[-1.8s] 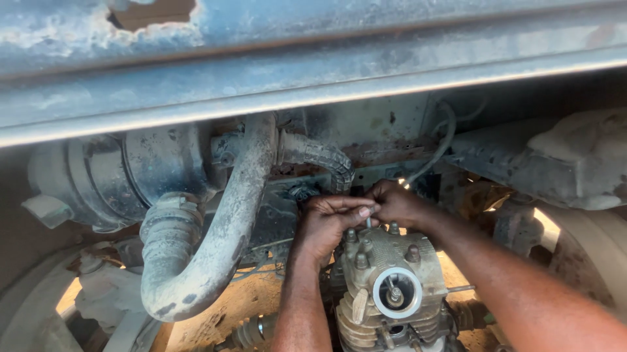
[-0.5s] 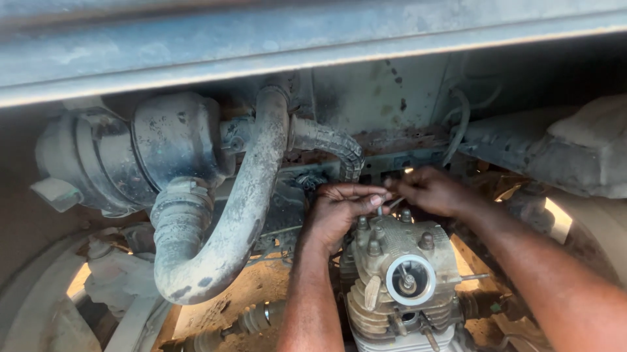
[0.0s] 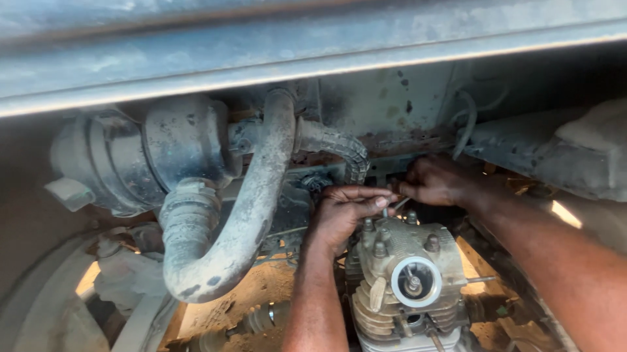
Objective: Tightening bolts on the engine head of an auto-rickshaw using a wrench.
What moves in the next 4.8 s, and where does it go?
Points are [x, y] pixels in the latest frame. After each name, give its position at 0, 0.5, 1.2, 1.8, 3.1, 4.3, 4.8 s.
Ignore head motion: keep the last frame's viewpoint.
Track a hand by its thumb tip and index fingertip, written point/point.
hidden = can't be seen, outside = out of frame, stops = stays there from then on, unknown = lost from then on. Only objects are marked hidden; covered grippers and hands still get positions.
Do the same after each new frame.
small metal wrench: [402, 203] [408, 205] [416, 207] [400, 205] [399, 209] hidden hidden
right hand: [398, 186]/[412, 193] [407, 186]/[405, 185] [413, 194]/[427, 205] [390, 195]/[403, 205] [394, 199]/[410, 211] [372, 201]/[378, 201] [384, 196]/[389, 202]

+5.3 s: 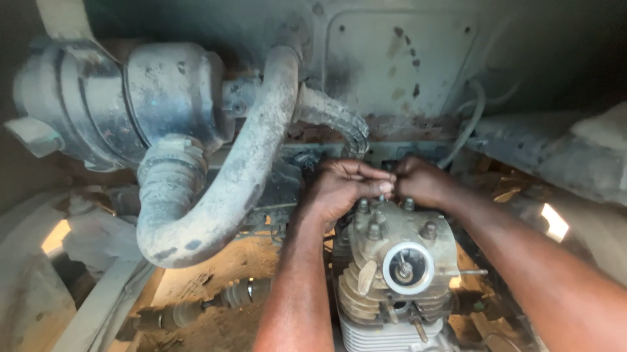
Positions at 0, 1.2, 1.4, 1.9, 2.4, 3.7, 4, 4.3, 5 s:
small metal wrench: hidden [384, 195] [379, 193] [398, 192] [401, 194] [400, 193] [393, 193] [387, 189] [381, 187]
short metal adjusting key: [381, 198] [384, 196] [377, 192] [386, 191] [388, 192] [387, 174] [341, 202] [333, 207] [333, 206]
left hand: [388, 186]/[390, 174] [381, 186]/[385, 177] [381, 182]/[382, 173] [393, 181]/[393, 171] [395, 184]/[395, 174] [391, 170]/[390, 157] [352, 175]/[355, 168] [345, 190]/[353, 185] [343, 185]/[350, 180]
right hand: [386, 187]/[391, 194] [387, 181]/[396, 193] [388, 180]/[395, 193] [394, 172]/[394, 182] [402, 170]/[399, 181] [398, 164]/[415, 175] [410, 153]/[402, 187] [386, 201]/[386, 204] [390, 212]/[387, 212]

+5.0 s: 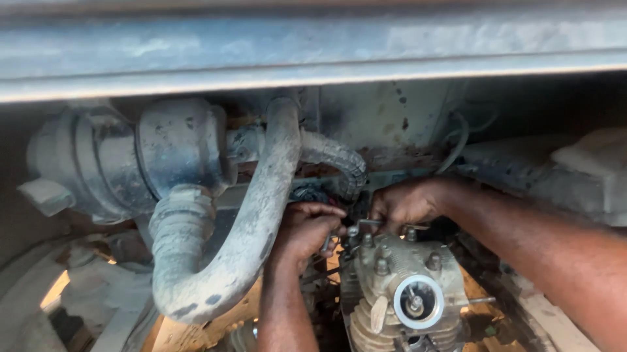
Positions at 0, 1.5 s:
short metal adjusting key: [327, 244] [332, 257]
left hand: [335, 223]/[342, 217] [350, 239]/[356, 231]

